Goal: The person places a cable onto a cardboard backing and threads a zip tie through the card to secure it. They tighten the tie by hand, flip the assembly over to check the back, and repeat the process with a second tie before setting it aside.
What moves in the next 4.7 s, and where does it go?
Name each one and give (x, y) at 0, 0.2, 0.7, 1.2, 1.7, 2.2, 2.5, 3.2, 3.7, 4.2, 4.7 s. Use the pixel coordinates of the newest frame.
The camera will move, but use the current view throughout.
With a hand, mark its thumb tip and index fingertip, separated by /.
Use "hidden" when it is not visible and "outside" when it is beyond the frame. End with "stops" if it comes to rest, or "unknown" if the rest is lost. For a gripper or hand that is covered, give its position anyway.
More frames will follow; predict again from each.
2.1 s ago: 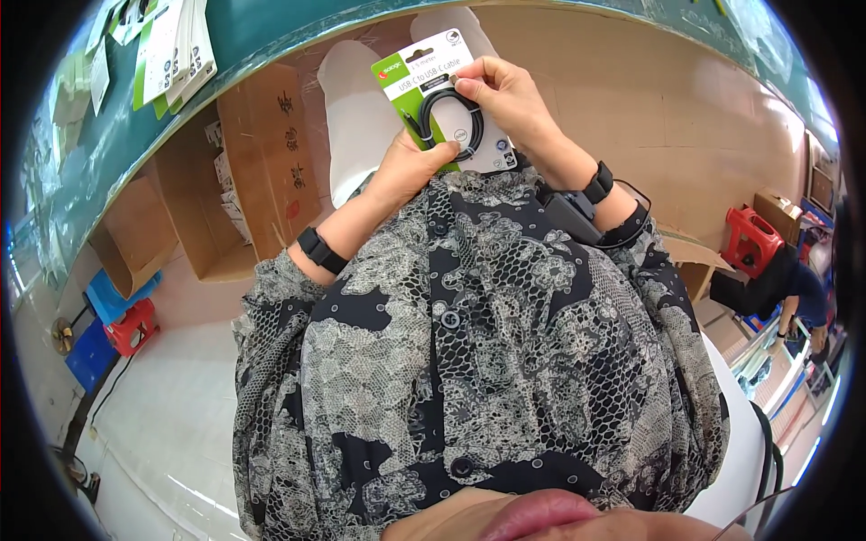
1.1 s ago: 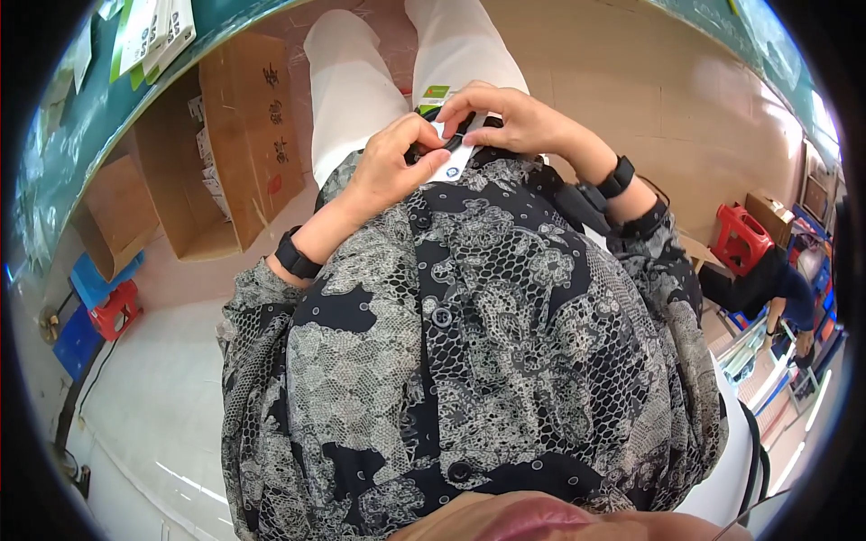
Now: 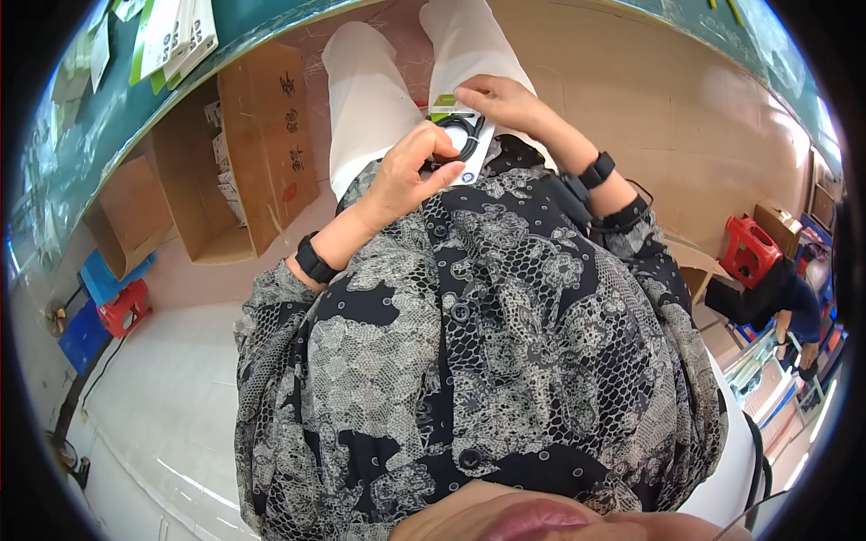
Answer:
green and white card with tied black cable: (460, 138) (432, 109) (392, 51) (415, 6) outside outside outside outside outside outside outside
left hand: (455, 161)/(446, 145) (387, 105)/(369, 85) (396, 80)/(404, 62) (431, 48)/(441, 31) (447, 36)/(455, 17) outside outside outside outside outside outside
right hand: (464, 99)/(459, 78) (459, 63)/(443, 48) (471, 18)/outside (450, 34)/(457, 11) outside outside outside outside outside outside outside

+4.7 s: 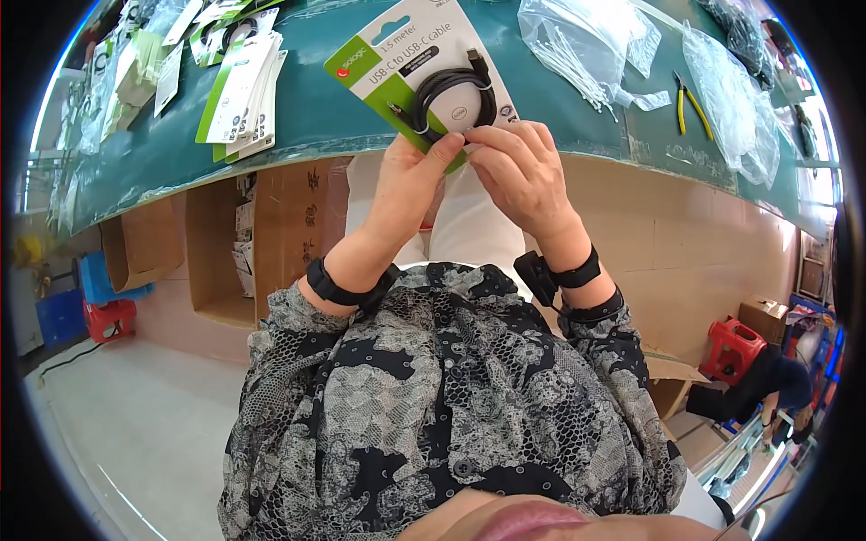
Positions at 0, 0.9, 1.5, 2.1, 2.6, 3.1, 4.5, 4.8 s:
green and white card with tied black cable: (428, 81) (513, 236) (519, 244) (522, 257) (510, 209) (420, 75) (442, 83) (448, 82)
white zip tie: (467, 139) hidden hidden hidden hidden (463, 130) hidden (447, 129)
left hand: (457, 136)/(456, 113) (459, 203)/(483, 190) (454, 202)/(481, 187) (456, 207)/(466, 185) (446, 186)/(450, 159) (424, 126)/(420, 108) (433, 134)/(416, 119) (434, 137)/(420, 117)
right hand: (484, 161)/(479, 158) (487, 213)/(475, 176) (522, 221)/(501, 173) (537, 214)/(514, 168) (531, 202)/(515, 161) (487, 141)/(488, 130) unknown

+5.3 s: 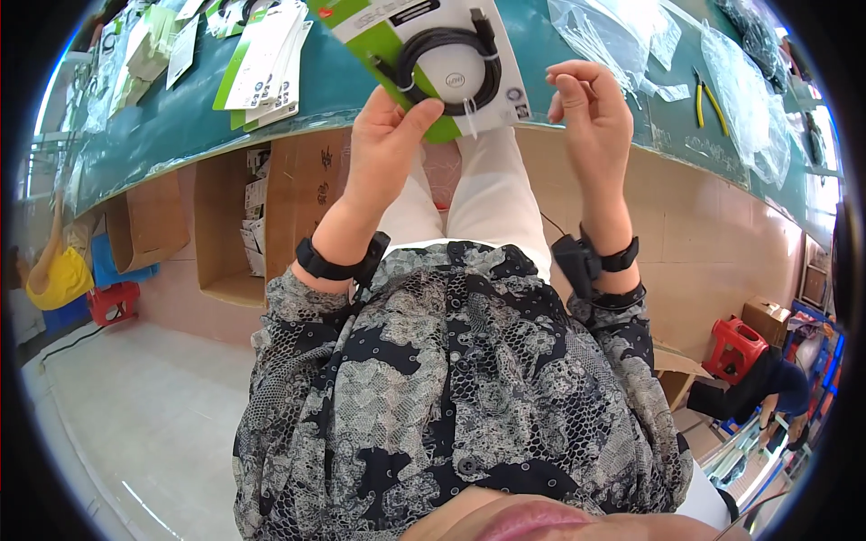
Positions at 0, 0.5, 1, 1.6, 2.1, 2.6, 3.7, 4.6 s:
green and white card with tied black cable: (433, 57) (517, 274) (443, 99) (513, 163) (566, 243) (425, 67) (452, 48) (428, 51)
white zip tie: (471, 119) hidden hidden hidden hidden (470, 141) (449, 98) hidden
left hand: (436, 105)/(435, 86) (463, 218)/(479, 205) (409, 143)/(410, 121) (433, 144)/(431, 113) (463, 194)/(476, 176) (419, 158)/(412, 123) (427, 118)/(410, 96) (423, 117)/(416, 93)
right hand: (526, 96)/(523, 75) (521, 145)/(499, 134) (497, 132)/(504, 120) (551, 124)/(526, 89) (512, 149)/(503, 123) (484, 147)/(499, 121) (471, 121)/(461, 105) (467, 107)/(470, 100)

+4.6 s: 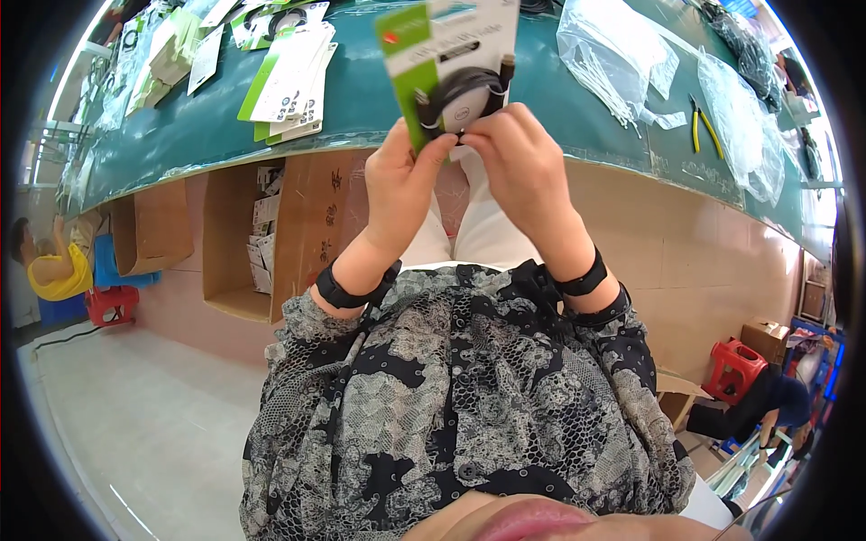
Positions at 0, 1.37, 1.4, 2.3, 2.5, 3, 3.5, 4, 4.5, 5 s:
green and white card with tied black cable: (453, 78) (453, 113) (450, 113) outside outside outside outside outside hidden hidden
coiled black cable: hidden hidden hidden outside outside (486, 77) (478, 103) (474, 125) (487, 127) (511, 123)
left hand: (446, 140)/(440, 117) (448, 151)/(454, 128) (444, 148)/(452, 128) outside (423, 4)/outside (462, 102)/(480, 95) (431, 102)/(468, 104) (428, 116)/(460, 112) (422, 100)/(468, 109) (321, 64)/(315, 53)
right hand: (487, 132)/(491, 126) (472, 165)/(474, 145) (470, 164)/(471, 144) (526, 107)/(520, 101) (525, 106)/(517, 101) (531, 78)/(503, 78) (526, 108)/(495, 120) (512, 121)/(485, 132) (527, 132)/(501, 138) (540, 133)/(516, 118)

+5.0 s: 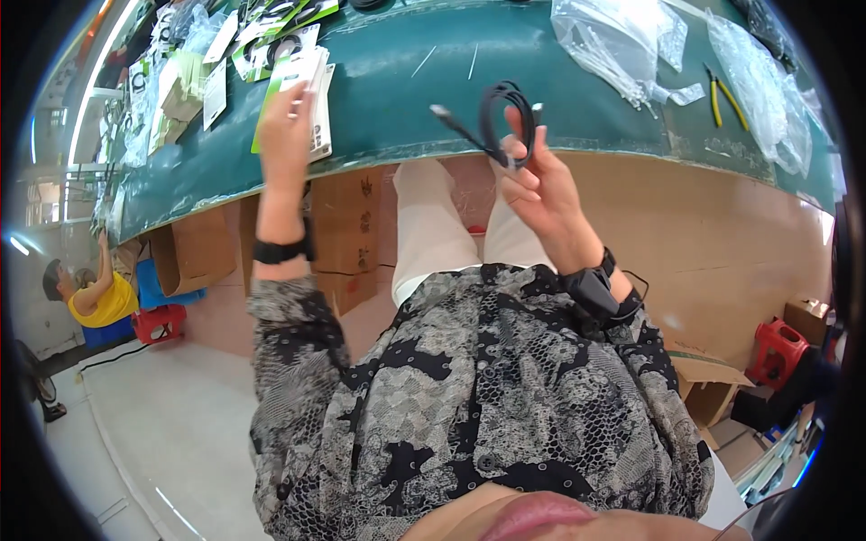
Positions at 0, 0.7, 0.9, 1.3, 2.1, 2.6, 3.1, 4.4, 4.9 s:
coiled black cable: (506, 124) (534, 114) (541, 120) (467, 69) (433, 122) (448, 126) (451, 108) (454, 144) (446, 138)
green and white backing card: (288, 89) (287, 107) (290, 97) (323, 85) (422, 123) (439, 135) (423, 116) (438, 150) (438, 149)
left hand: (315, 95)/(308, 84) (274, 101)/(252, 109) (263, 94)/(244, 99) (304, 88)/(301, 77) (397, 118)/(406, 104) (409, 117)/(429, 110) (434, 134)/(440, 114) (456, 168)/(453, 139) (451, 159)/(448, 135)
right hand: (538, 130)/(510, 118) (519, 130)/(507, 113) (523, 132)/(509, 116) (497, 90)/(479, 71) (491, 149)/(473, 127) (482, 150)/(470, 126) (471, 151)/(463, 130) (509, 168)/(482, 156) (540, 118)/(537, 105)

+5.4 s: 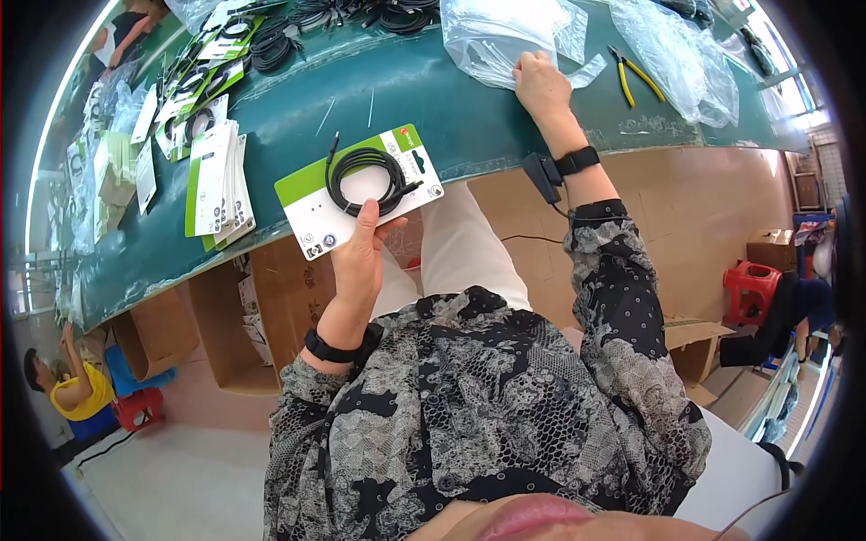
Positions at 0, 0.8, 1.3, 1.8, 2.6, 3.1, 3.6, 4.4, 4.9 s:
coiled black cable: (367, 181) (339, 164) (333, 165) (336, 159) (346, 159) (350, 158) (359, 159) (347, 158) (375, 158)
green and white backing card: (359, 189) (355, 163) (352, 171) (356, 162) (365, 160) (368, 163) (366, 169) (359, 162) (376, 157)
white zip tie: (518, 70) (399, 194) (394, 203) (383, 205) (381, 204) (384, 211) (387, 218) (369, 178) (393, 193)
left hand: (371, 203)/(364, 180) (322, 187)/(343, 170) (328, 187)/(346, 169) (332, 179)/(352, 153) (335, 181)/(360, 160) (349, 181)/(366, 156) (365, 184)/(361, 156) (357, 181)/(374, 173) (387, 190)/(380, 165)
right hand: (520, 67)/(526, 71) (429, 194)/(426, 188) (415, 203)/(412, 198) (398, 207)/(396, 199) (396, 208)/(397, 201) (386, 202)/(383, 183) (395, 197)/(394, 163) (396, 187)/(394, 190) (404, 203)/(407, 200)

